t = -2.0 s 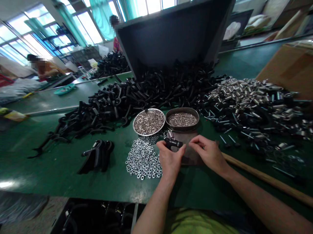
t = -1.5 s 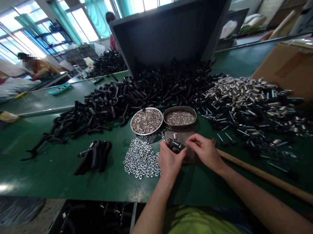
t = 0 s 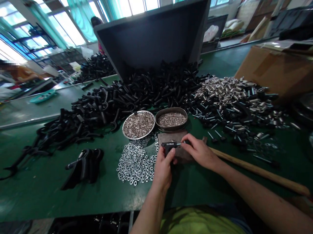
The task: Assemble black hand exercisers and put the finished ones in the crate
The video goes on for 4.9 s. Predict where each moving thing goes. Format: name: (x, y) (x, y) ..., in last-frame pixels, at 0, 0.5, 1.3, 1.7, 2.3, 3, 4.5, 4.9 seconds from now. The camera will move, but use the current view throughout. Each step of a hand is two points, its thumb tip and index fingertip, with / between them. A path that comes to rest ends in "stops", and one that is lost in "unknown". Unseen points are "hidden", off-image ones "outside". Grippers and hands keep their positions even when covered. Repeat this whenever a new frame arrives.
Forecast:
black plastic handle piece: (168, 148) (165, 147) outside hidden hidden hidden hidden hidden
black plastic handle piece: hidden hidden hidden hidden hidden hidden (149, 146) (157, 159)
steel coil spring: (174, 135) (174, 135) (174, 135) (174, 135) (174, 135) (174, 135) (178, 149) (174, 153)
left hand: (175, 148)/(171, 145) (172, 147)/(168, 142) (183, 147)/(177, 142) (169, 140)/(169, 137) (140, 104)/(142, 102) (149, 98)/(148, 99) (158, 147)/(156, 142) (171, 159)/(169, 155)
right hand: (182, 143)/(182, 144) (181, 145)/(181, 141) outside unknown

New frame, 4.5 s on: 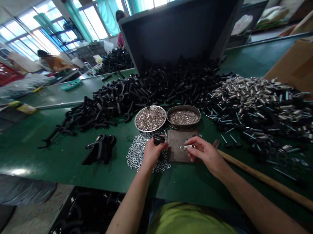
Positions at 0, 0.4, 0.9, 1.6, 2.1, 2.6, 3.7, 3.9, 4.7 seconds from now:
black plastic handle piece: (158, 140) (166, 153) (169, 157) (189, 163) (188, 165) (187, 163) (183, 167) (182, 163) (179, 162)
steel coil spring: (187, 147) (183, 150) (184, 149) (191, 149) (194, 146) (194, 146) (187, 145) (185, 143) (180, 141)
left hand: (167, 142)/(166, 138) (179, 155)/(177, 151) (180, 156)/(178, 152) (206, 170)/(197, 161) (201, 161)/(194, 158) (200, 158)/(193, 155) (192, 158)/(191, 159) (189, 153)/(191, 157) (175, 144)/(187, 155)
right hand: (186, 147)/(186, 145) (181, 150)/(181, 149) (182, 148)/(182, 145) (188, 146)/(187, 143) (193, 146)/(192, 143) (194, 147)/(191, 144) (202, 119)/(198, 116) (203, 119)/(197, 118) (203, 117)/(202, 118)

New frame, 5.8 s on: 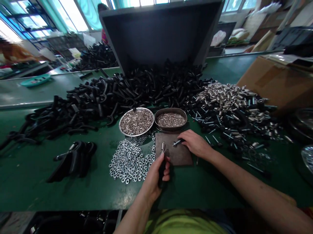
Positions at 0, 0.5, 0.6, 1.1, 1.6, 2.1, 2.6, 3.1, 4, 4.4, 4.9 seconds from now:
black plastic handle piece: (162, 170) (165, 169) (166, 168) (167, 171) (167, 172) (169, 167) (177, 165) (179, 162) (176, 163) (169, 164) (167, 156)
adjusting bolt with black knob: (179, 141) (188, 138) (185, 143) (177, 155) (180, 156) (185, 151) (199, 141) (202, 141) (183, 156) (177, 159) (177, 159)
steel coil spring: (163, 147) (162, 146) (160, 149) (162, 146) (162, 146) (165, 144) (175, 141) (177, 140) (173, 143) (166, 146) (171, 141)
left hand: (163, 152)/(169, 159) (161, 150)/(169, 157) (163, 151)/(167, 157) (165, 150)/(169, 156) (167, 150)/(174, 154) (182, 163)/(173, 147) (187, 155)/(183, 143) (189, 152)/(185, 142) (177, 148)/(178, 157) (168, 152)/(169, 158) (177, 163)/(162, 152)
right hand: (183, 142)/(178, 140) (189, 140)/(186, 137) (188, 145)/(185, 142) (189, 159)/(179, 159) (187, 158)/(184, 157) (193, 151)/(188, 150) (205, 146)/(201, 143) (208, 142)/(205, 141) (186, 155)/(182, 152) (180, 158)/(175, 153) (177, 150)/(173, 156)

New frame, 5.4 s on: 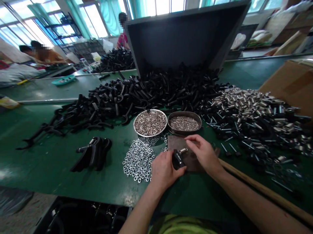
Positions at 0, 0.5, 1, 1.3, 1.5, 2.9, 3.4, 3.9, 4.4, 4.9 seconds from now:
black plastic handle piece: (177, 160) (179, 160) (179, 159) (179, 159) (179, 159) (173, 163) (181, 166) (182, 159) (186, 163) (181, 158)
steel coil spring: (183, 151) (185, 151) (186, 152) hidden hidden (178, 143) (181, 145) (191, 150) (194, 155) (189, 150)
left hand: (183, 167)/(174, 155) (184, 168)/(177, 154) (183, 168)/(177, 154) (183, 169)/(177, 154) (184, 168)/(177, 156) (168, 147)/(172, 148) (172, 149)/(180, 151) (191, 167)/(185, 150) (193, 173)/(188, 157) (188, 165)/(181, 150)
right hand: (187, 139)/(185, 140) (159, 125)/(159, 126) (178, 133)/(181, 135) (185, 150)/(182, 150) (180, 153)/(176, 153) (192, 127)/(188, 126) (188, 153)/(187, 154) (189, 154)/(189, 156) (230, 172)/(233, 168) (203, 162)/(199, 162)

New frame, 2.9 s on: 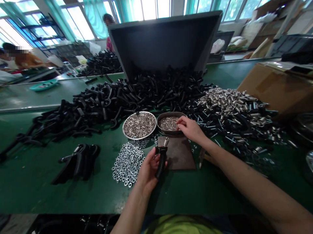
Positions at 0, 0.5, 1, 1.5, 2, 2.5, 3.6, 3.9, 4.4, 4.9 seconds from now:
black plastic handle piece: (162, 162) (170, 164) (171, 158) (175, 161) (169, 157) (159, 162) (174, 163) stops
steel coil spring: (166, 142) (169, 144) (179, 148) (182, 153) (177, 148) (164, 143) (177, 152) (181, 154) stops
wooden-handled hammer: (245, 181) (245, 181) (245, 181) (245, 181) (245, 181) (245, 181) (245, 181) (246, 180) (225, 182) (229, 183)
left hand: (156, 147)/(161, 148) (160, 149)/(168, 150) (179, 165)/(174, 149) (181, 171)/(177, 156) (176, 164)/(169, 149) (155, 149)/(159, 152) (181, 172)/(175, 155) (179, 173)/(172, 158) stops
right hand: (179, 126)/(176, 125) (175, 152)/(175, 152) (178, 152)/(178, 154) (215, 165)/(218, 162) (190, 159)/(187, 159) (173, 154)/(173, 157) (181, 155)/(177, 154) (211, 163)/(211, 157) (200, 163)/(189, 153) (202, 163)/(191, 152)

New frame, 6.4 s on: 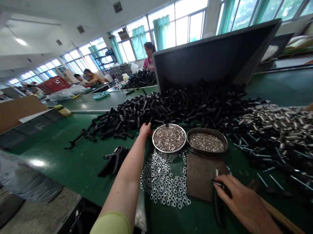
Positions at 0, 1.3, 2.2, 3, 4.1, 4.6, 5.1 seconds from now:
black plastic handle piece: (219, 201) outside (224, 222) (221, 222) (213, 211) stops
steel coil spring: (217, 173) (221, 188) (215, 190) (212, 191) (203, 180) stops
black hooked handle piece: hidden (201, 199) (199, 198) (196, 202) (193, 198) stops
left hand: (153, 123)/(151, 123) outside/(209, 183) (230, 221)/(202, 175) (222, 221)/(200, 178) (171, 143)/(171, 144) (186, 159)/(185, 161) (200, 184)/(199, 187)
right hand: (219, 183)/(216, 182) (229, 209)/(222, 207) (233, 199)/(224, 193) (209, 195)/(207, 199) (178, 140)/(177, 141) (192, 151)/(189, 152) (204, 170)/(197, 165)

